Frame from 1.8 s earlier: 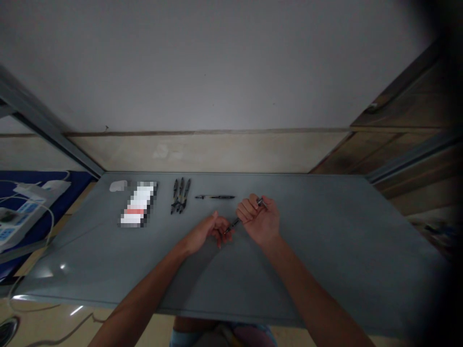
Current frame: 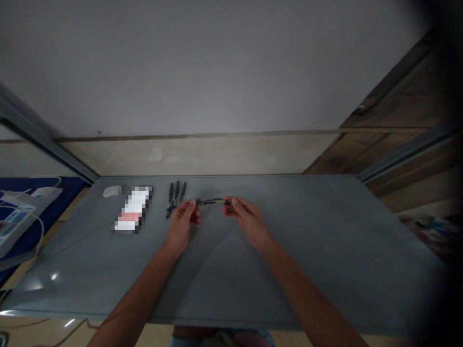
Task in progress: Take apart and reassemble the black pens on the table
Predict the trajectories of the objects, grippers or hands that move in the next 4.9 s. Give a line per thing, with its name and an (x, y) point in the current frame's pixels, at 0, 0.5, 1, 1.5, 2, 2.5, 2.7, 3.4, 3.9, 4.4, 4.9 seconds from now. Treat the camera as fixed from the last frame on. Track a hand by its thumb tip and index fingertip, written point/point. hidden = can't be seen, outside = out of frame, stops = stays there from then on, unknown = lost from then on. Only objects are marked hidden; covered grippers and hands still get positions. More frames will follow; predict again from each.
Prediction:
black click pen: (211, 202) (207, 209) (204, 207) (204, 206) (204, 207) (160, 192) (157, 195) (164, 197) (164, 202) stops
black pen (barrel with grip): (213, 200) (213, 200) (213, 200) (213, 200) (213, 200) (213, 200) (213, 200) (211, 200) (218, 209) (214, 217) (212, 216)
left hand: (195, 201)/(197, 210) (198, 202)/(203, 204) (192, 199)/(198, 199) (189, 198)/(195, 196) (207, 207)/(211, 210) (167, 193)/(166, 200) (163, 196)/(160, 202) (168, 195)/(170, 193) (216, 221)/(219, 209) (213, 221)/(209, 222) (211, 218)/(208, 219)
right hand: (233, 200)/(225, 199) (214, 219)/(208, 213) (217, 213)/(211, 213) (216, 215)/(215, 213) (213, 223)/(213, 221) (219, 214)/(216, 217) (220, 213)/(217, 217) (224, 212)/(216, 201) (225, 211)/(220, 210) (218, 221)/(213, 220) (218, 221)/(213, 218)

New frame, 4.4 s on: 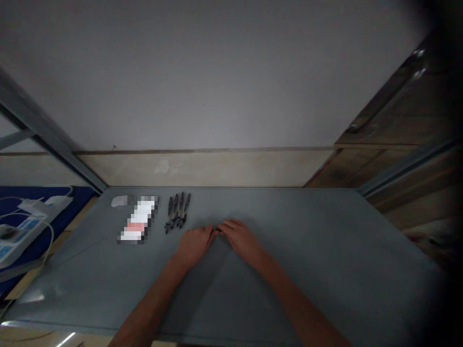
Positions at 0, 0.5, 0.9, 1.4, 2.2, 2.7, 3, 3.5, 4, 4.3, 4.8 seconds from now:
black pen (barrel with grip): (218, 228) (216, 227) (217, 218) (214, 225) (214, 230) (219, 223) (219, 221) (217, 224) (218, 223) (221, 222) (228, 225)
left hand: (217, 232)/(212, 234) (215, 230)/(211, 231) (205, 216)/(208, 215) (197, 211)/(205, 213) (197, 210)/(202, 214) (199, 211)/(206, 212) (200, 212)/(206, 212) (201, 212)/(207, 213) (201, 212)/(205, 214) (201, 212)/(204, 219) (218, 229)/(216, 233)
right hand: (221, 233)/(217, 231) (221, 233)/(216, 230) (230, 221)/(223, 216) (221, 231)/(220, 242) (215, 236)/(222, 247) (225, 222)/(225, 232) (223, 226)/(227, 228) (222, 227)/(225, 238) (224, 223)/(222, 230) (224, 225)/(226, 222) (239, 210)/(238, 210)

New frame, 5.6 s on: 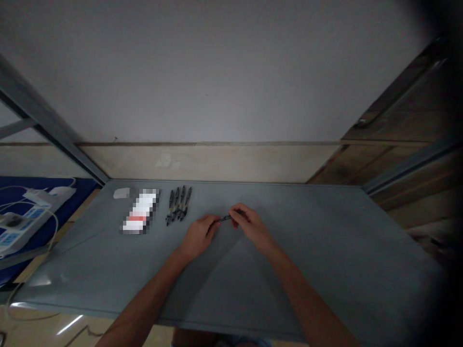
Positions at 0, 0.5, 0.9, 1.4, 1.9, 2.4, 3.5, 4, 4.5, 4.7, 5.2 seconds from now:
black pen (barrel with grip): (226, 218) (223, 219) (226, 220) (226, 213) (236, 209) (225, 218) (225, 227) stops
pen top section with clicker: hidden hidden hidden hidden (205, 214) (218, 219) (205, 218) hidden hidden hidden hidden
left hand: (220, 224)/(224, 222) (220, 226)/(222, 221) (221, 226)/(220, 224) (215, 219)/(214, 223) (209, 213)/(203, 225) (218, 223)/(220, 219) (210, 214)/(210, 222) (202, 208)/(203, 221) (200, 207)/(200, 221) (204, 208)/(202, 220) (204, 208)/(200, 223)
right hand: (231, 212)/(229, 214) (227, 215)/(225, 218) (224, 221)/(221, 218) (232, 214)/(228, 215) (237, 209)/(233, 207) (231, 211)/(227, 218) (233, 208)/(233, 215) (230, 211)/(229, 216) (227, 214)/(226, 216) (230, 211)/(230, 226) (232, 210)/(233, 228)

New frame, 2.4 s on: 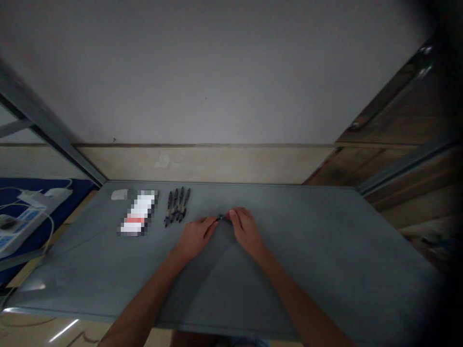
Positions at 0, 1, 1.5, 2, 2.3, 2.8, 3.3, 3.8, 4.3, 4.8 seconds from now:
pen top section with clicker: (216, 220) (204, 219) hidden hidden hidden hidden hidden hidden hidden hidden
left hand: (217, 224)/(219, 220) (209, 215)/(209, 223) (201, 209)/(202, 222) (199, 208)/(199, 222) (203, 209)/(201, 221) (203, 209)/(199, 225) (203, 209)/(200, 224) (201, 208)/(199, 222) (203, 208)/(202, 219) (203, 209)/(205, 217)
right hand: (229, 212)/(226, 219) (231, 209)/(231, 216) (228, 212)/(228, 217) (226, 215)/(225, 217) (229, 212)/(229, 227) (230, 211)/(232, 229) (231, 210)/(232, 228) (229, 212)/(228, 221) stops

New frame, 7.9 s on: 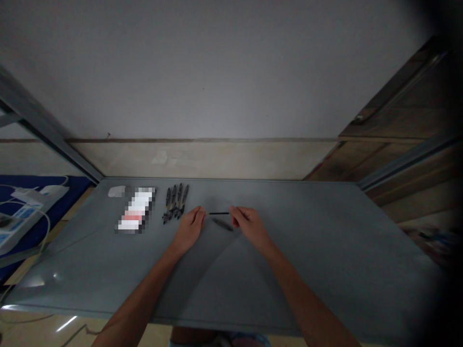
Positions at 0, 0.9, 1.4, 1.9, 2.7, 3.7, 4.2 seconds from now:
thin black ink refill: (219, 213) (219, 214) (219, 215) (220, 214) (222, 218) (217, 230) hidden
left hand: (204, 208)/(203, 221) (205, 210)/(204, 223) (205, 210)/(204, 223) (205, 210)/(204, 223) (209, 216)/(209, 224) (227, 233)/(222, 231) (213, 216)/(207, 227)
right hand: (230, 207)/(234, 223) (230, 206)/(234, 223) (230, 207)/(233, 225) (231, 206)/(235, 224) (229, 207)/(228, 213) (217, 219)/(216, 223) (219, 221)/(222, 215)

